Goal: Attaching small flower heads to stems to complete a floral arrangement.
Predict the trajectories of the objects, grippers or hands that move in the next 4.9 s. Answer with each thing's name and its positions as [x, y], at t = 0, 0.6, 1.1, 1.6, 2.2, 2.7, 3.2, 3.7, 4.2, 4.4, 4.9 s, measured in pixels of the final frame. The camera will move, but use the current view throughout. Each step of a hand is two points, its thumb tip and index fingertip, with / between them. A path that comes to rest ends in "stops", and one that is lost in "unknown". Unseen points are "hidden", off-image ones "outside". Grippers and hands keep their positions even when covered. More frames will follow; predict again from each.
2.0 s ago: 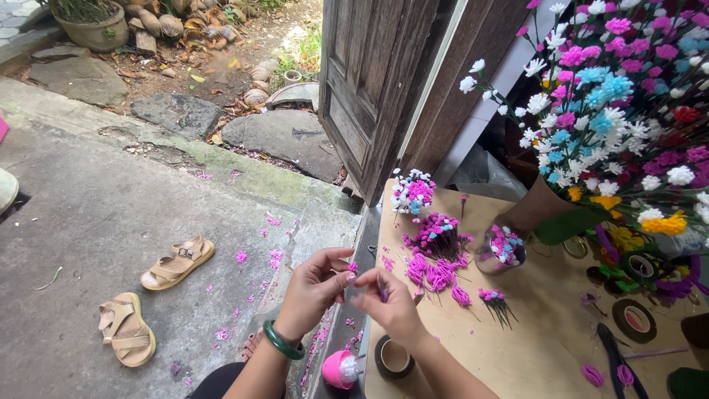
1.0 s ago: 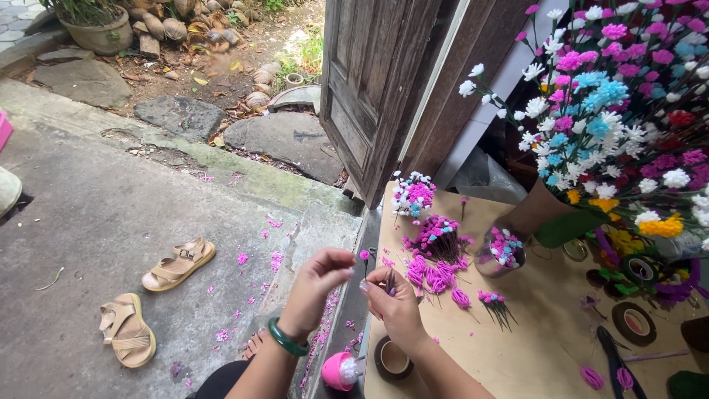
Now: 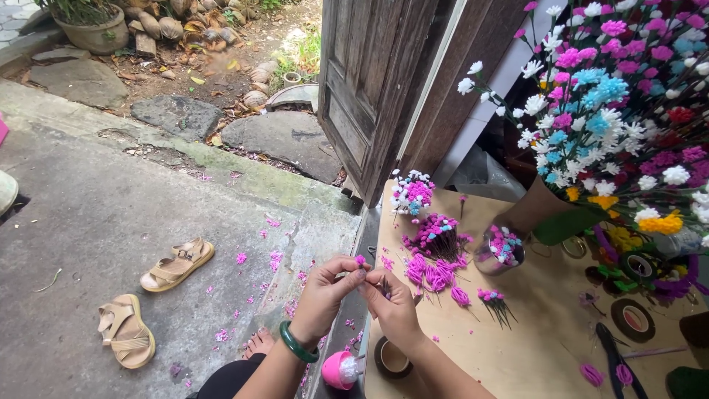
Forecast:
small pink flower on wire stem: [360, 262] [355, 261] [330, 243] [333, 244] [336, 245] [370, 255] [372, 250] [460, 288] [495, 307] [493, 308] hidden
small purple snips: [385, 287] [381, 291] [385, 283] [383, 277] [377, 285] [394, 278] [396, 274] [485, 307] [519, 324] [518, 323] [539, 314]
left hand: [365, 274]/[368, 270] [334, 252]/[346, 243] [340, 256]/[338, 255] [342, 259]/[339, 260] [346, 257]/[353, 253] [352, 266]/[346, 237] [341, 262]/[346, 249] [352, 240]/[351, 228] [361, 244]/[358, 230] [364, 245]/[361, 230] outside/[462, 390]
right hand: [362, 284]/[363, 287] [355, 288]/[364, 301] [364, 282]/[359, 287] [355, 285]/[370, 283] [359, 279]/[355, 289] [369, 274]/[377, 279] [370, 271]/[376, 275] [459, 293]/[463, 295] [507, 326]/[512, 336] [500, 325]/[509, 336] [521, 301]/[543, 289]

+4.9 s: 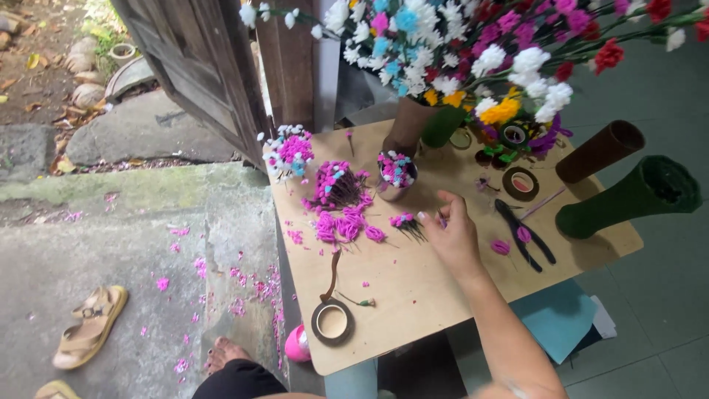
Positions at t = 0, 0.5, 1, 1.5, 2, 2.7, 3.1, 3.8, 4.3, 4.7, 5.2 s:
small blue flower on wire stem: hidden hidden [401, 166] [305, 265] [262, 256] [263, 255] [262, 259] [247, 266] [221, 277] [211, 280] [214, 274]
small purple snips: [441, 221] [417, 174] [424, 163] [330, 244] [303, 260] [303, 257] [309, 272] [269, 269] [243, 273] [232, 276] [254, 276]
left hand: [403, 351]/[396, 322] [358, 320]/[354, 304] [244, 260]/[234, 242] [317, 276]/[310, 270] [274, 260]/[275, 253] [269, 262]/[270, 256] [267, 266]/[270, 258] [247, 272]/[254, 269] [221, 282]/[228, 280] [210, 285]/[217, 283] [217, 280]/[222, 275]
right hand: [423, 216]/[438, 196] [402, 171]/[404, 180] [407, 164]/[411, 177] [305, 257]/[320, 262] [282, 272]/[294, 278] [282, 271]/[290, 275] [300, 256]/[293, 259] [268, 273]/[269, 271] [238, 281]/[241, 277] [229, 281]/[232, 278] [231, 285]/[242, 289]

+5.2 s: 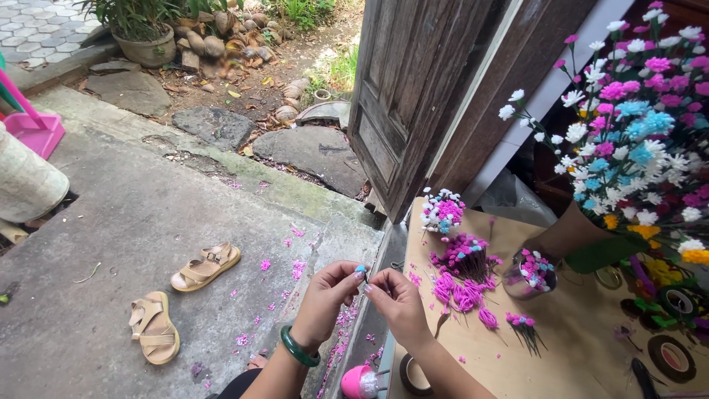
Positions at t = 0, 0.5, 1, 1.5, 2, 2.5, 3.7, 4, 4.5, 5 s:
left hand: [362, 276]/[365, 275] [356, 261]/[362, 248] [371, 275]/[369, 275] [367, 280]/[371, 275] [370, 280]/[375, 282] [372, 280]/[374, 282] [374, 280]/[371, 274] [370, 277]/[370, 275] [370, 282]/[369, 281] [370, 284]/[369, 283]
right hand: [367, 287]/[374, 294] [374, 284]/[378, 292] [387, 279]/[383, 279] [379, 287]/[381, 282] [376, 286]/[379, 282] [379, 285]/[380, 282] [371, 285]/[374, 291] [383, 284]/[380, 282] [376, 286]/[378, 286] [376, 286]/[379, 287]

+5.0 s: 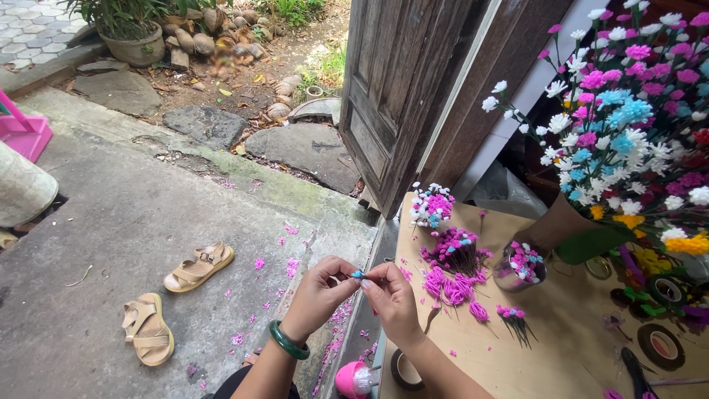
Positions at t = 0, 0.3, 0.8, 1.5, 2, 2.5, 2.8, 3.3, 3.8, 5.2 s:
left hand: [359, 281]/[358, 280] [359, 277]/[358, 277] [360, 278]/[359, 269] [357, 275]/[356, 272] [358, 279]/[358, 278] [361, 277]/[359, 277] [358, 274]/[360, 271] [358, 276]/[358, 272] [359, 275]/[357, 274] [351, 264]/[359, 267]

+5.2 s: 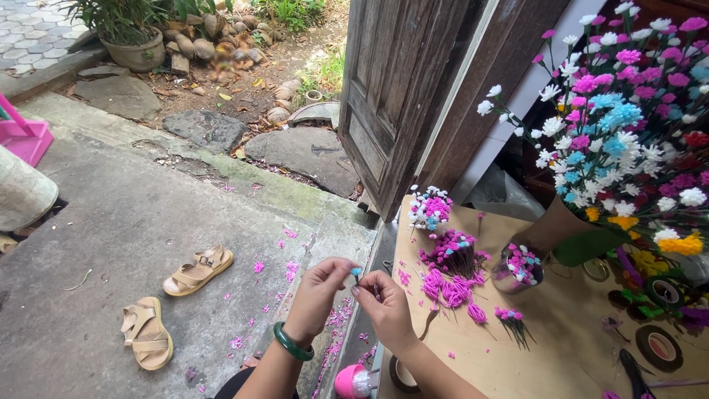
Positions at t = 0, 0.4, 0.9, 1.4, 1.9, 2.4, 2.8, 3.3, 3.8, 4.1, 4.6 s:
left hand: [349, 267]/[358, 269] [358, 278]/[357, 274] [360, 277]/[359, 275] [359, 279]/[359, 277] [356, 276]/[358, 274] [354, 274]/[355, 255] [357, 276]/[359, 274] [359, 280]/[361, 281] [357, 276]/[360, 274] [361, 283]/[364, 260] [346, 267]/[343, 244]
right hand: [355, 289]/[362, 295] [357, 287]/[361, 293] [366, 284]/[367, 285] [366, 283]/[366, 283] [360, 287]/[362, 289] [360, 285]/[363, 292] [373, 284]/[368, 281] [366, 285]/[366, 285] [371, 282]/[370, 277] [359, 285]/[363, 289] [354, 288]/[360, 295]

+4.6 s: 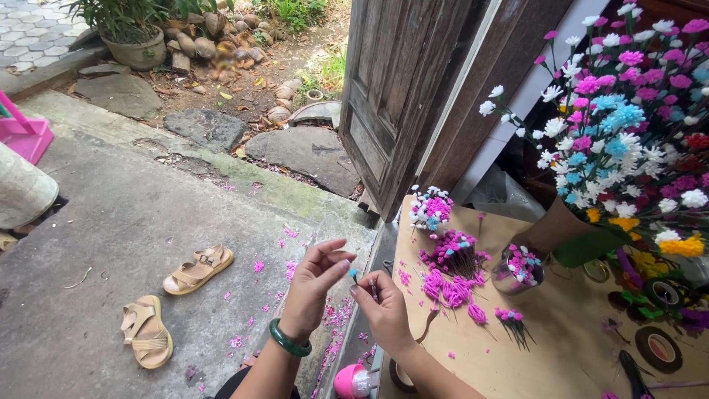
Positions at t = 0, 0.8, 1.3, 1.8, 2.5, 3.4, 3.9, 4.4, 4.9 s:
small blue flower on wire stem: [352, 274] [358, 270] [361, 272] [359, 272] [361, 271] [360, 271] [362, 273] [349, 258] [357, 262]
left hand: [347, 267]/[344, 243] [359, 278]/[358, 275] [362, 279]/[364, 276] [361, 278]/[361, 275] [361, 278]/[360, 276] [362, 280]/[355, 274] [364, 281]/[359, 276] [351, 268]/[342, 246] [357, 273]/[350, 244]
right hand: [354, 288]/[360, 294] [370, 279]/[372, 279] [367, 282]/[370, 280] [367, 283]/[371, 279] [366, 281]/[370, 281] [368, 282]/[370, 281] [370, 282]/[371, 281] [360, 276]/[365, 247] [359, 282]/[359, 284]

